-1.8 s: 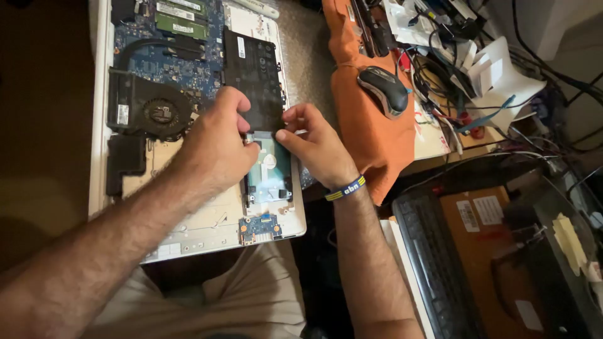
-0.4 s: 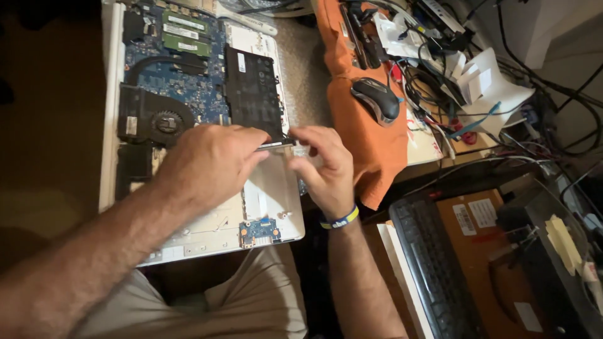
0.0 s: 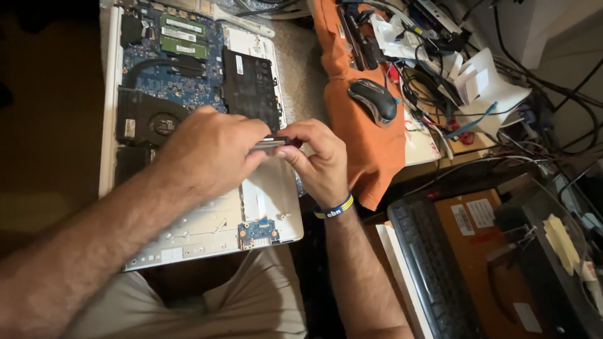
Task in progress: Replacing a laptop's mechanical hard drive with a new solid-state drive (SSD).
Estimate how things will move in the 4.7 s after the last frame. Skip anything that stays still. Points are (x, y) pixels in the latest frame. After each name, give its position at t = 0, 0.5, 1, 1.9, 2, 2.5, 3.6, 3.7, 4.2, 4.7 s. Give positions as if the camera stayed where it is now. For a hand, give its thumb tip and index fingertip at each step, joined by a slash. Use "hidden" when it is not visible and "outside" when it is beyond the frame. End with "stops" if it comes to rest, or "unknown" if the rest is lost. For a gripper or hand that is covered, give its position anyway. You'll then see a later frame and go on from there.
hard drive with teal circuit board: (270, 143) (273, 140) (272, 141) (272, 141) (272, 140) (264, 142) (265, 181) (260, 183) (258, 180) (265, 177)
black drive mounting bracket: (277, 141) (279, 139) (277, 140) (278, 140) (278, 140) (271, 142) (267, 187) (264, 187) (259, 184) (268, 178)
left hand: (263, 155)/(263, 145) (262, 145)/(260, 148) (264, 145)/(264, 145) (263, 146)/(266, 142) (263, 148)/(266, 142) (260, 143)/(257, 139) (254, 216)/(261, 184) (256, 223)/(251, 177) (265, 201)/(239, 163) (237, 151)/(238, 182)
right hand: (273, 149)/(279, 131) (274, 146)/(276, 130) (279, 143)/(279, 134) (286, 138)/(280, 133) (287, 138)/(280, 131) (274, 154)/(279, 138) (283, 183)/(285, 174) (288, 182)/(289, 171) (281, 189)/(279, 174) (280, 174)/(277, 178)

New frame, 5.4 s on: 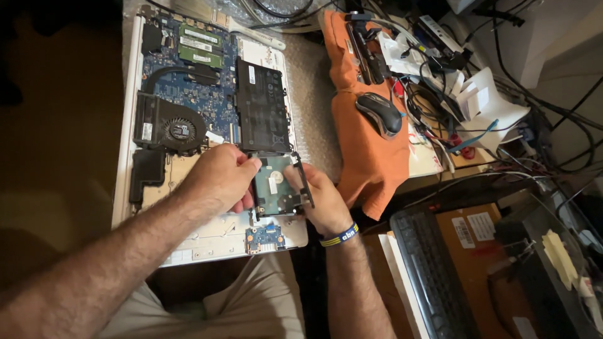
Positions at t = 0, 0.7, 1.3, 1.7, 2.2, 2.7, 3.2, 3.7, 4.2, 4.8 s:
hard drive with teal circuit board: (277, 186) (278, 185) (274, 188) (280, 188) (289, 184) (292, 176) (289, 161) stops
black drive mounting bracket: (281, 186) (282, 185) (221, 203) (215, 209) stops
left hand: (257, 165)/(253, 173) (261, 162)/(255, 179) (222, 169)/(216, 174) (236, 157)/(237, 159) (273, 152)/(278, 153) (264, 150)/(266, 154) (271, 161)/(264, 158) (268, 160)/(263, 159) (273, 154)/(268, 160) (273, 156)/(269, 161)
right hand: (287, 165)/(282, 176) (287, 167)/(283, 178) (287, 170)/(282, 184) (291, 165)/(287, 177) (293, 163)/(291, 180) (299, 157)/(296, 176) (284, 169)/(288, 152) (285, 171)/(289, 158) stops

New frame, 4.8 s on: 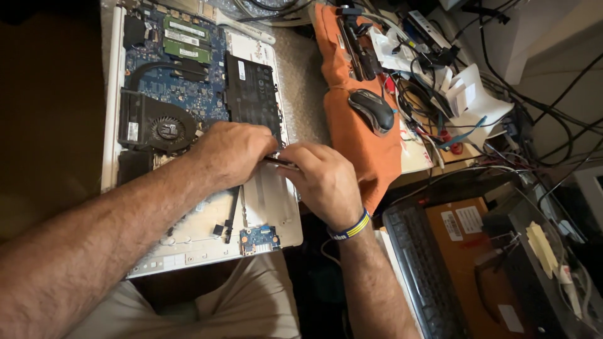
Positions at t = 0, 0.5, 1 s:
hard drive with teal circuit board: (280, 162) (281, 163) (344, 175)
left hand: (264, 152)/(261, 158) (262, 153)/(266, 156) (267, 172)/(266, 153)
right hand: (275, 169)/(279, 155) (279, 172)/(282, 157) (338, 185)/(344, 167)

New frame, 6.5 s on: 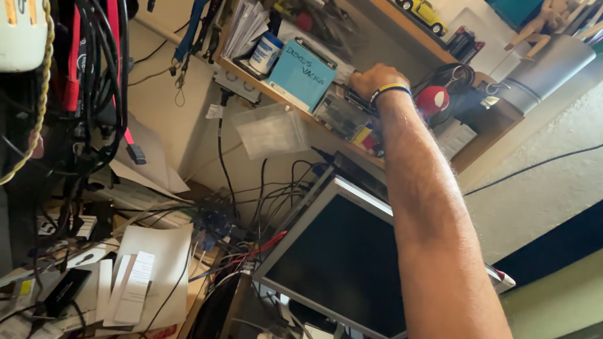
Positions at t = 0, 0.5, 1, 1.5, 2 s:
hard drive with yellow ribbon cable: hidden (372, 56) (233, 312) outside outside
right hand: (356, 76)/(375, 80) (370, 60)/(382, 69) outside/(248, 293) outside outside

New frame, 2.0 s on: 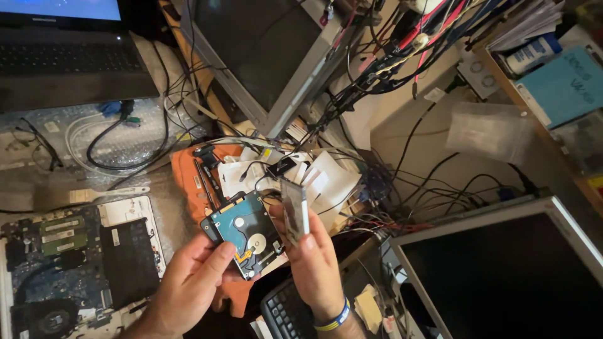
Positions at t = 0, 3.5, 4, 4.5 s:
hard drive with yellow ribbon cable: (245, 234) (602, 49) hidden hidden
right hand: (304, 238)/(287, 203) outside (500, 186)/(511, 178) outside

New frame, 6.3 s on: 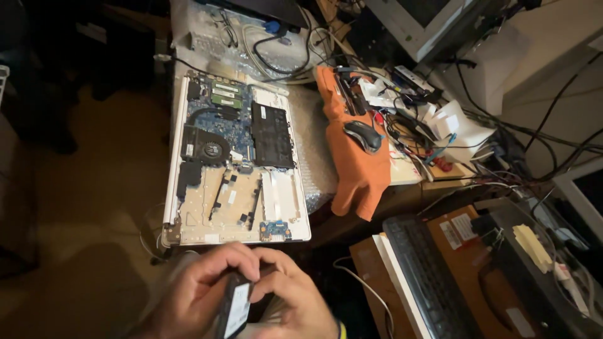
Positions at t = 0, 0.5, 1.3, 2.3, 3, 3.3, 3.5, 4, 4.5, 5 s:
black drive mounting bracket: (236, 198) (236, 198) (256, 216) (230, 271) (218, 278) (218, 278) (220, 276) (220, 277) (222, 278) (215, 261)
black SSD with white label: (235, 307) (203, 279) (187, 253) (228, 276) (220, 282) (220, 282) (222, 280) (223, 279) (225, 280) (216, 262)
left hand: (240, 271)/(253, 279) (206, 283)/(199, 259) (163, 243)/(193, 224) (225, 281)/(223, 251) (213, 283)/(217, 252) (212, 282)/(217, 253) (214, 283)/(223, 251) (216, 285)/(218, 266) (219, 287)/(220, 264) (211, 265)/(217, 230)
right hand: (261, 330)/(256, 298) (233, 254)/(254, 261) (249, 252)/(268, 200) (259, 260)/(262, 256) (253, 269)/(251, 255) (252, 272)/(249, 257) (254, 272)/(250, 257) (257, 271)/(256, 252) (258, 271)/(260, 250) (252, 292)/(261, 249)

